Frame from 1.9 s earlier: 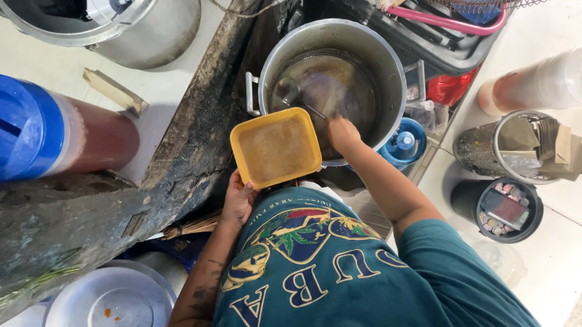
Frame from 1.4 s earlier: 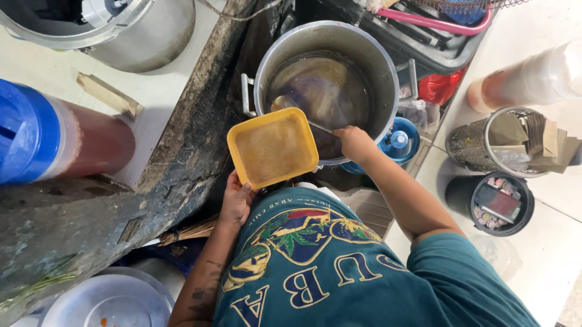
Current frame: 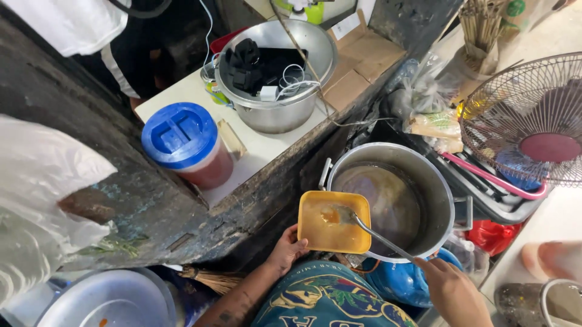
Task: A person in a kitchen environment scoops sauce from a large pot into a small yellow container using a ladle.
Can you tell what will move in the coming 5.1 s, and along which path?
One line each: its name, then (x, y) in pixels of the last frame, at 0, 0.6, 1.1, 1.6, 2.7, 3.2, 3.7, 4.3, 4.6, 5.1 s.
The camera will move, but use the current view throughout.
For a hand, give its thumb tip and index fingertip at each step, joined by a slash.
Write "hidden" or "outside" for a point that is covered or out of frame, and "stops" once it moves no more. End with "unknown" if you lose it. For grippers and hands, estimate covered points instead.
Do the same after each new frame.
long metal ladle: (371, 233) (369, 233) (369, 233) (368, 233) (411, 217) (409, 211) (409, 202) (391, 193) (379, 196) (365, 209)
right hand: (428, 277)/(415, 259) (428, 275)/(411, 258) (426, 273)/(412, 257) (427, 276)/(413, 259) (430, 252)/(421, 238) (415, 237)/(413, 238) (416, 232)/(415, 234) (402, 223)/(401, 219) (394, 223)/(391, 220) (392, 235)/(387, 230)

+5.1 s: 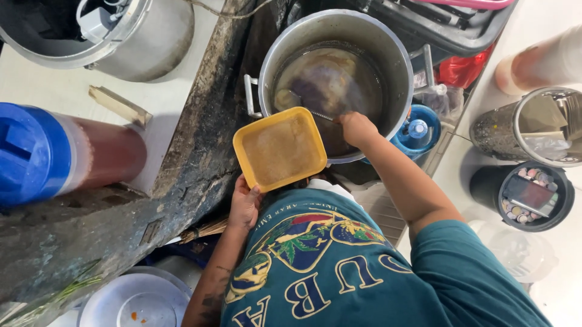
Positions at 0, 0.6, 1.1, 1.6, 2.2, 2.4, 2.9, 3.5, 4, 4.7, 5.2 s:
long metal ladle: (311, 112) (332, 104) (321, 124) (299, 151) (323, 112) (343, 100) (357, 96) (356, 84) (334, 78) (313, 91) (308, 110)
right hand: (348, 127)/(342, 124) (382, 119)/(370, 115) (401, 152)/(386, 145) (373, 170)/(356, 171) (382, 145)/(376, 135) (379, 131)/(373, 120) (376, 126)/(375, 125) (376, 111)/(375, 112) (360, 103)/(359, 100) (344, 113)/(341, 109) (345, 129)/(339, 122)

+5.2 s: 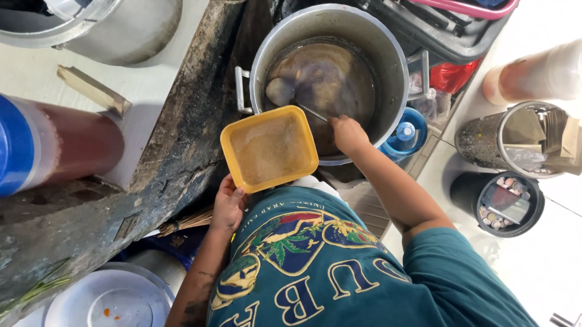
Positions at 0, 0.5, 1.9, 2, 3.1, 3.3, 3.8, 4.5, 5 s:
long metal ladle: (304, 107) (326, 92) (331, 102) (336, 101) (348, 87) (348, 85) (352, 89) (332, 79) (315, 84)
right hand: (340, 130)/(334, 122) (378, 129)/(365, 116) (370, 149)/(363, 133) (363, 141)/(358, 128) (361, 116)/(362, 113) (363, 117)/(363, 111) (369, 120)/(366, 118) (353, 114)/(351, 106) (341, 115)/(337, 107)

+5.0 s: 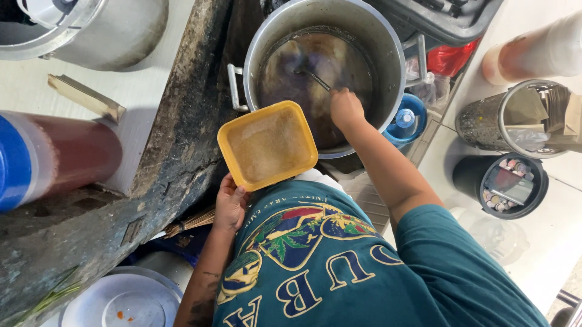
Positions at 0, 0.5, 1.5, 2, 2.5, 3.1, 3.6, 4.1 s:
long metal ladle: (312, 75) (301, 93) (306, 140) (306, 156) (330, 93) (354, 88) (346, 78) (325, 72)
right hand: (341, 106)/(336, 98) (336, 118)/(330, 111) (394, 176)/(363, 163) (374, 195)/(355, 187) (350, 134)/(349, 121) (361, 120)/(363, 118) (362, 113)/(362, 106) (350, 108)/(347, 100)

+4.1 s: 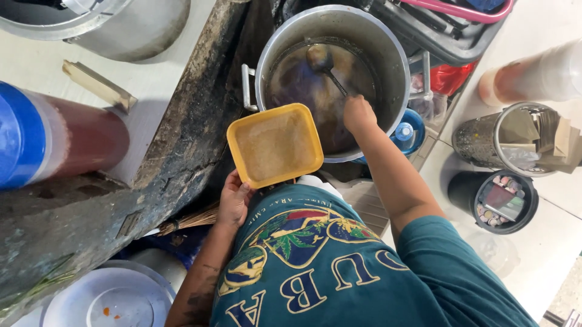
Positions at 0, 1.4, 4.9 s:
yellow plastic container: (275, 145) (275, 145) (261, 157)
long metal ladle: (333, 78) (318, 114) (344, 121)
left hand: (250, 182)/(240, 169) (249, 182)/(240, 169) (238, 194)/(235, 178)
right hand: (354, 113)/(352, 106) (369, 139)/(353, 129) (378, 93)/(380, 94)

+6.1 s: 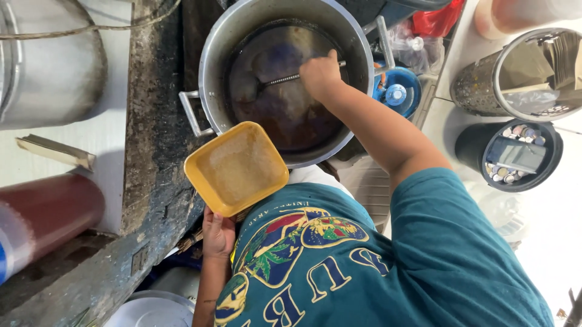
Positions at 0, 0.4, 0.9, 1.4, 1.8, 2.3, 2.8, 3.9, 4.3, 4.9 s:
long metal ladle: (277, 81) (284, 67) (288, 65) (277, 94) (275, 159) (266, 153) (296, 102) (307, 78) (294, 76) (267, 90)
left hand: (218, 213)/(215, 196) (218, 212)/(214, 198) (221, 207)/(216, 196) (228, 202)/(217, 191) stops
right hand: (323, 81)/(316, 85) (328, 74)/(320, 81) (330, 79)/(333, 84) (342, 105)/(339, 99) (345, 172)/(333, 168) (332, 182)/(325, 171) (322, 132)/(320, 127) (328, 111)/(330, 110) (320, 105)/(321, 105) (306, 121)/(301, 110)

